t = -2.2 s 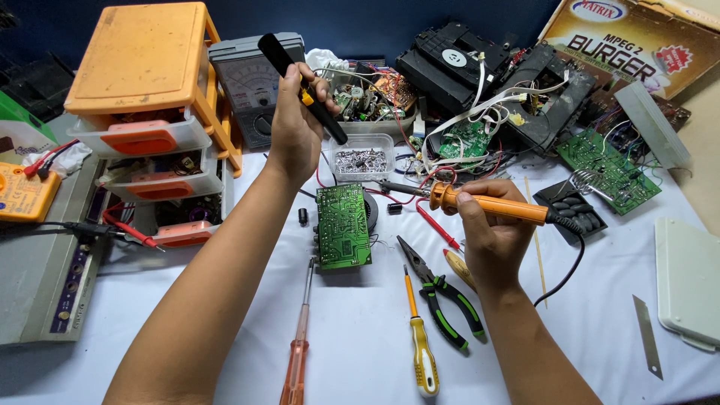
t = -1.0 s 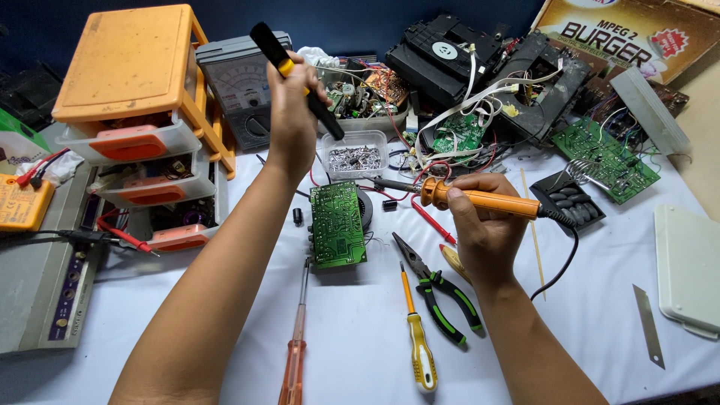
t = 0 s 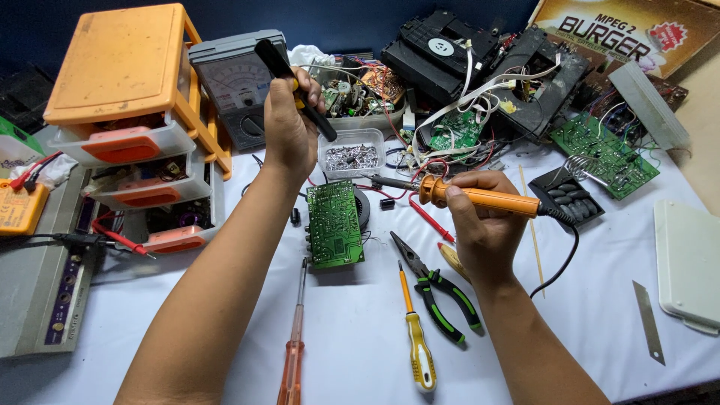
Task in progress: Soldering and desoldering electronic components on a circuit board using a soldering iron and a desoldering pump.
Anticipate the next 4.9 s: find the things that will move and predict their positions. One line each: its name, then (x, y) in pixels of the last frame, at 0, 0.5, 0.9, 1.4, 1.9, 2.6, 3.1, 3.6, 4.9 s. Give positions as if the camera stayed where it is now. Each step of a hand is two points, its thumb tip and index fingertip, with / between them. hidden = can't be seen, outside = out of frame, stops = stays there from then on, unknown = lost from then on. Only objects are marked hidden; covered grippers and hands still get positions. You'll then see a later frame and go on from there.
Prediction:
black and yellow desoldering pump: (297, 92) (301, 84) (296, 98) (294, 82) (283, 88) (212, 164) (201, 172) (188, 172) (263, 269)
orange soldering iron: (462, 195) (463, 195) (460, 195) (460, 194) (461, 194) outside (712, 180) (677, 190) (646, 191)
left hand: (286, 75)/(304, 87) (306, 75)/(315, 76) (257, 67)/(304, 96) (300, 74)/(308, 69) (295, 86)/(288, 70) (228, 166)/(215, 142) (214, 171)/(201, 152) (203, 170)/(190, 149) (245, 282)/(276, 278)
right hand: (453, 188)/(457, 185) (455, 188)/(456, 186) (455, 187)/(457, 185) (454, 187)/(456, 185) (456, 188)/(458, 185) outside (710, 162)/(714, 170) (677, 177)/(684, 182) (450, 335)/(447, 323)

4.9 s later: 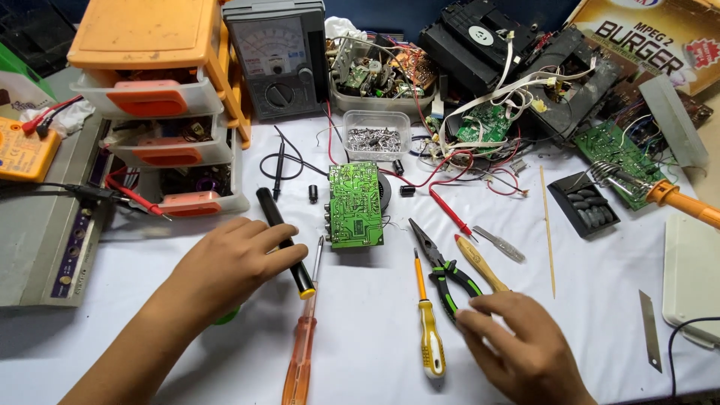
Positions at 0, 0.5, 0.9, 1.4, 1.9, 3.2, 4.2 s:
black and yellow desoldering pump: (285, 242) (279, 264) stops
wooden-handled paintbrush: (488, 276) (488, 276) (488, 276) (488, 276) (495, 286) (356, 157) (355, 153)
left hand: (261, 253)/(293, 253) (272, 271)/(301, 251) (254, 301)/(259, 262) (263, 286)/(269, 239) (336, 261)/(330, 163) (342, 260)/(329, 145) (342, 260)/(329, 147)
right hand: (467, 325)/(465, 313) (497, 248)/(497, 233) (496, 258)/(496, 246) (467, 249)/(471, 243) (496, 300)/(503, 298) (347, 167)/(348, 150) (351, 167)/(347, 151)

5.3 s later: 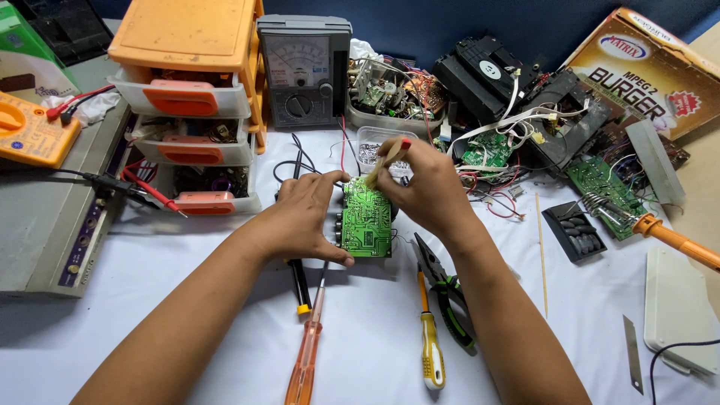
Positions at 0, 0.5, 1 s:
right hand: (381, 171)/(378, 157) (377, 184)/(375, 165) (392, 169)/(393, 155)

